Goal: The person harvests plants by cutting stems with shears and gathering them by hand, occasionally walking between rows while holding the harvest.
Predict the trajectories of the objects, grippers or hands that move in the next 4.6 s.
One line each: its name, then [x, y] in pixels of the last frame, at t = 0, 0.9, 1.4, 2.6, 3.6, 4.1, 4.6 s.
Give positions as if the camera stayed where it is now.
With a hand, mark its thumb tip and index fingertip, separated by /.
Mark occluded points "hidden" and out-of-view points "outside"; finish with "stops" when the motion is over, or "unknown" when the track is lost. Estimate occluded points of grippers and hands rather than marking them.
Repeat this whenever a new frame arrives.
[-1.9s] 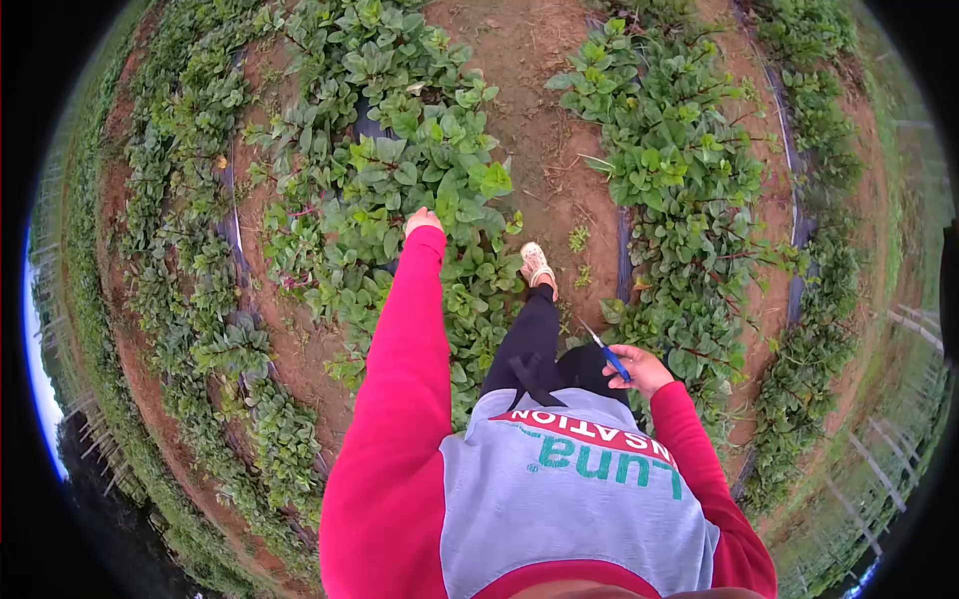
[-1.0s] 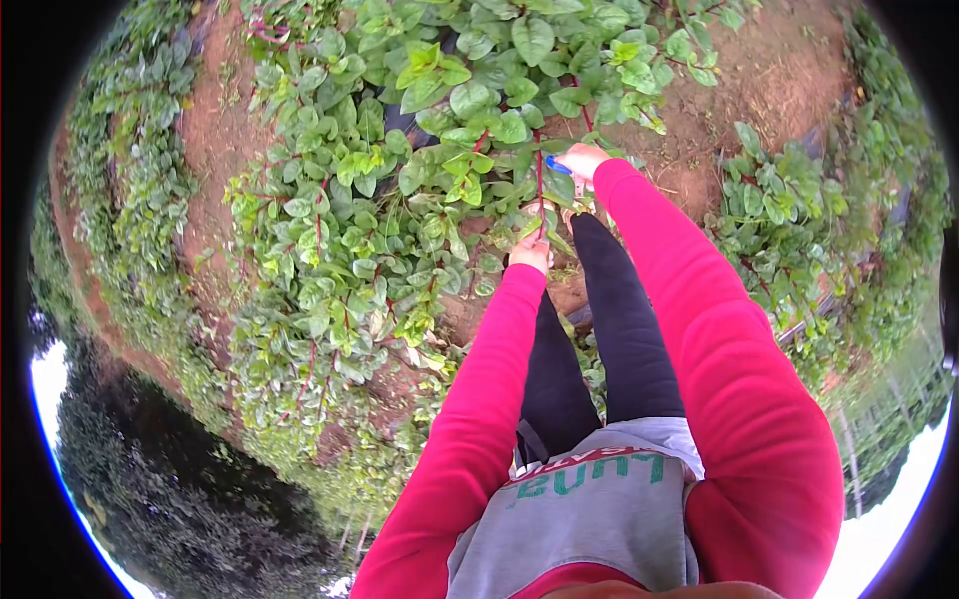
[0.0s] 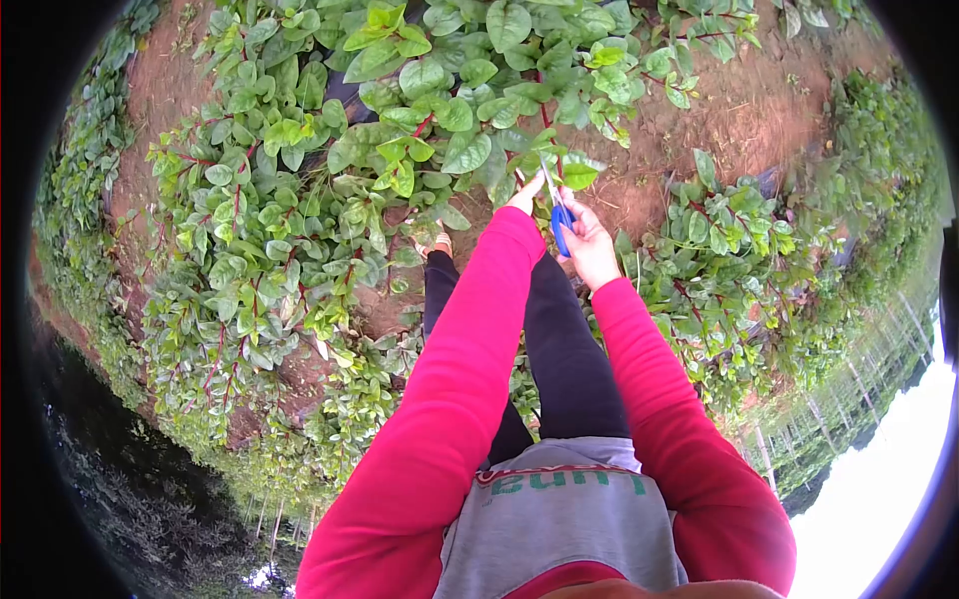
blue-handled scissors: [556, 205] [566, 133] [358, 185] [510, 102] [290, 324] [304, 321] [290, 344]
bunch of red-stemmed leafy greens: [536, 168] [510, 223] [463, 252] [487, 200] [348, 366] [333, 365] [326, 373]
left hand: [541, 167]/[550, 181] [517, 228]/[525, 226] [472, 269]/[484, 262] [508, 204]/[523, 209] [336, 379]/[342, 352] [328, 370]/[335, 363] [320, 381]/[326, 369]
right hand: [558, 223]/[563, 199] [559, 127]/[558, 117] [382, 183]/[363, 164] [505, 101]/[506, 95] [286, 326]/[295, 321] [300, 326]/[305, 316] [280, 346]/[289, 336]

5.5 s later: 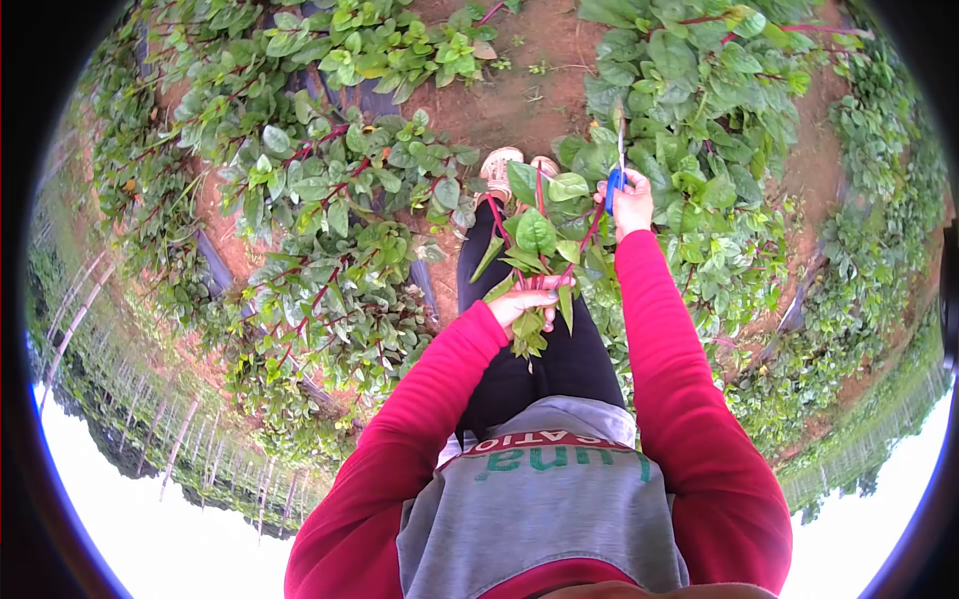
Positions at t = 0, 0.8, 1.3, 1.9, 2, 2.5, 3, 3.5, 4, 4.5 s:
blue-handled scissors: [619, 171] [582, 221] [563, 210] [478, 243] [457, 258] [335, 289] [347, 292] [391, 297] stops
bunch of red-stemmed leafy greens: [536, 255] [484, 268] [497, 269] [412, 358] [412, 365] [326, 404] [304, 370] [384, 375] [374, 369] [374, 375]
left hand: [556, 289]/[573, 279] [508, 300]/[512, 287] [519, 305]/[526, 286] [424, 381]/[451, 367] [427, 393]/[443, 381] [316, 400]/[328, 407] [314, 366]/[331, 356] [385, 380]/[391, 371] [399, 380]/[398, 374] [400, 390]/[397, 384]
right hand: [601, 176]/[622, 166] [593, 238]/[592, 203] [566, 220]/[566, 196] [479, 262]/[481, 229] [463, 278]/[459, 244] [327, 287]/[342, 286] [340, 295]/[350, 294] [390, 298]/[400, 301] [395, 297]/[406, 298] [396, 305]/[401, 302]

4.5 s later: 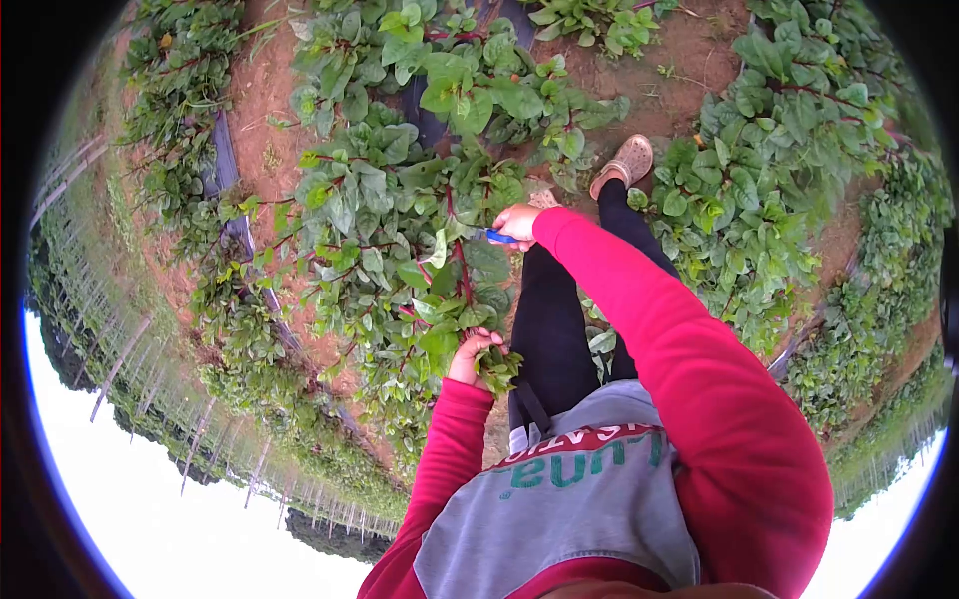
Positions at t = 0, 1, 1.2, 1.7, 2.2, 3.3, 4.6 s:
blue-handled scissors: [491, 234] [888, 157] [835, 181] [794, 174] [803, 104] [633, 33] outside
bunch of red-stemmed leafy greens: [457, 311] [835, 139] [800, 150] [798, 124] [754, 37] outside outside
left hand: [490, 336]/[485, 329] [831, 147]/[839, 165] [805, 159]/[799, 170] [809, 158]/[800, 161] [773, 73]/[771, 88] outside outside
right hand: [491, 237]/[493, 236] [888, 178]/[884, 155] [834, 210]/[838, 184] [803, 169]/[783, 171] [797, 93]/[796, 100] [629, 31]/[642, 37] outside

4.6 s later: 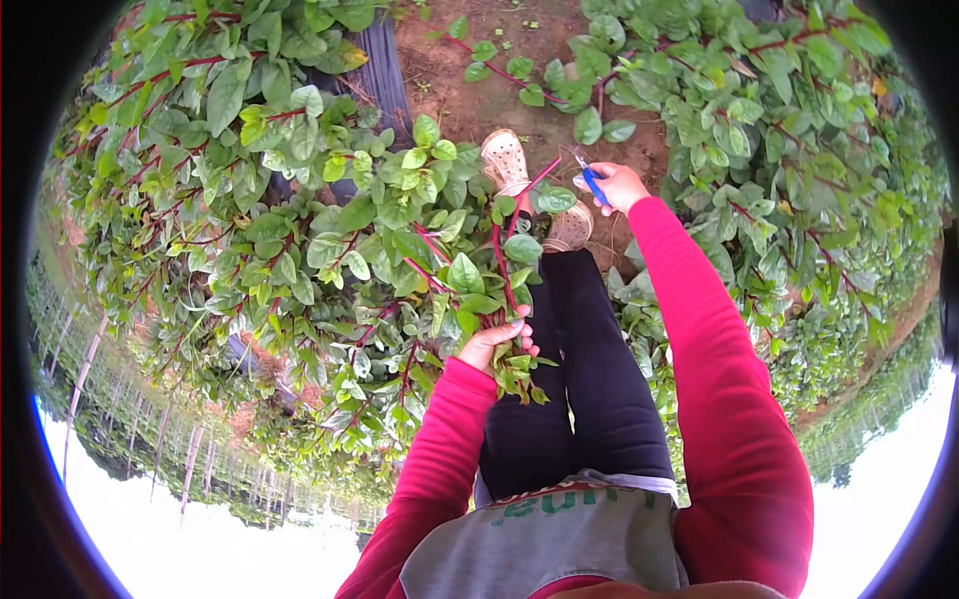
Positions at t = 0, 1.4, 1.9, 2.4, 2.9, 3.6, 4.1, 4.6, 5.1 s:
blue-handled scissors: [587, 175] [529, 285] [558, 257] [640, 212] [667, 184] outside [773, 122] [750, 89] outside
bunch of red-stemmed leafy greens: [485, 288] [494, 269] [499, 273] [510, 274] [514, 288] outside [684, 60] [676, 78] [524, 4]
left hand: [516, 319]/[526, 308] [522, 284]/[537, 280] [528, 277]/[552, 277] [526, 292]/[539, 287] [521, 330]/[537, 313] outside [707, 77]/[702, 87] [723, 110]/[717, 121] [521, 10]/[549, 3]
right hand: [575, 176]/[581, 169] [544, 309]/[545, 270] [562, 284]/[561, 248] [637, 214]/[631, 206] [669, 175]/[668, 163] [826, 22]/outside [786, 166]/[780, 114] [754, 80]/[738, 86] outside

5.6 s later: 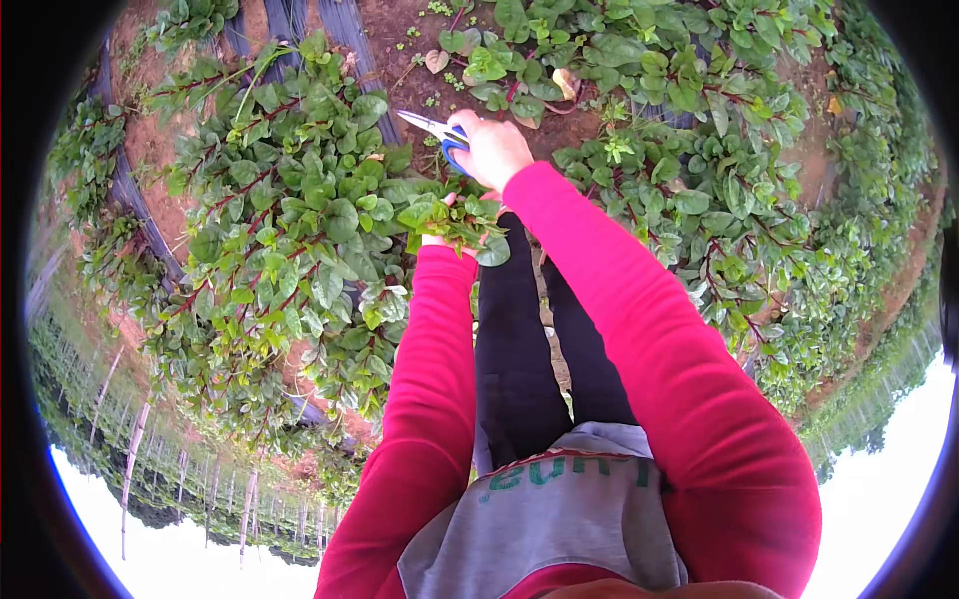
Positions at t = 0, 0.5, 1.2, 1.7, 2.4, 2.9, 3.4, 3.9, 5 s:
blue-handled scissors: [445, 136] [555, 138] [543, 106] [553, 114] [438, 64] [572, 83] [548, 74] [555, 73] [578, 38]
bunch of red-stemmed leafy greens: [453, 217] [465, 160] [442, 167] [440, 184] [439, 105] [448, 108] [453, 119] [467, 130] [569, 26]
left hand: [444, 189]/[458, 184] [482, 170]/[487, 177] [455, 179]/[471, 181] [454, 198]/[471, 202] [432, 82]/[452, 74] [456, 109]/[479, 109] [453, 130]/[481, 121] [474, 144]/[499, 132] [546, 41]/[570, 37]
right hand: [457, 147]/[460, 122] [545, 142]/[552, 128] [530, 97]/[539, 101] [543, 112]/[550, 107] [467, 79]/[456, 50] [569, 79]/[571, 85] [535, 67]/[537, 70] [540, 56]/[543, 69] [592, 57]/[589, 31]

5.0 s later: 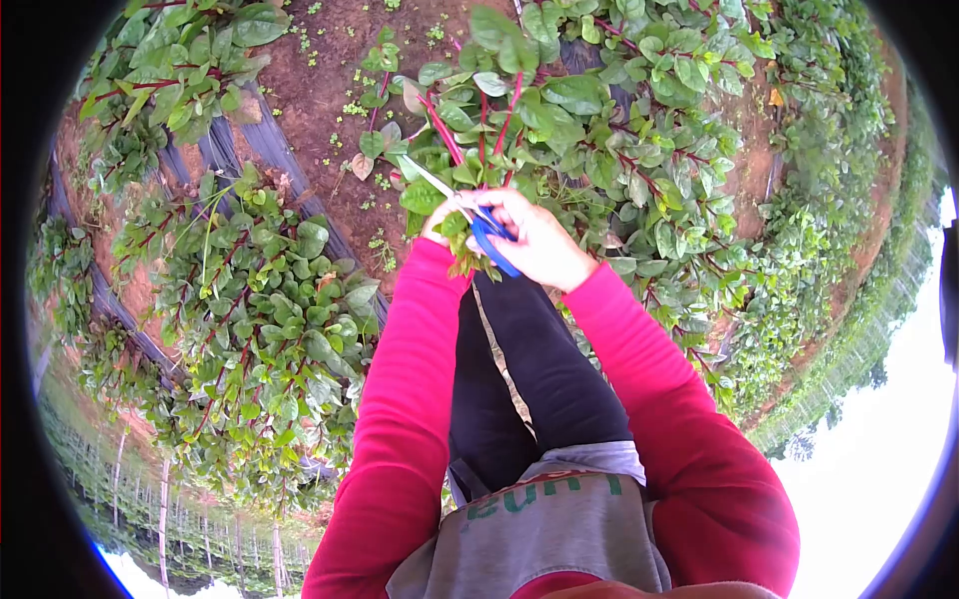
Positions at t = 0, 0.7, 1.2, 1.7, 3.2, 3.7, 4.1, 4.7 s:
blue-handled scissors: [468, 214] [536, 130] [506, 193] [261, 379] hidden hidden hidden hidden
bunch of red-stemmed leafy greens: [465, 172] [450, 209] [455, 299] [390, 492] [516, 535] [606, 497] [623, 497] [630, 493]
left hand: [446, 192]/[466, 190] [455, 221]/[476, 212] [493, 336]/[519, 317] [427, 520]/[431, 520] [512, 534]/[513, 534] [598, 500]/[591, 502] [623, 496]/[618, 500] [636, 490]/[630, 495]
right hand: [482, 234]/[477, 200] [519, 121]/[532, 133] [492, 199]/[492, 188] [279, 396]/[259, 371] [535, 246]/[515, 220] [428, 466]/[413, 455] [448, 498]/[437, 492] [461, 498]/[453, 494]

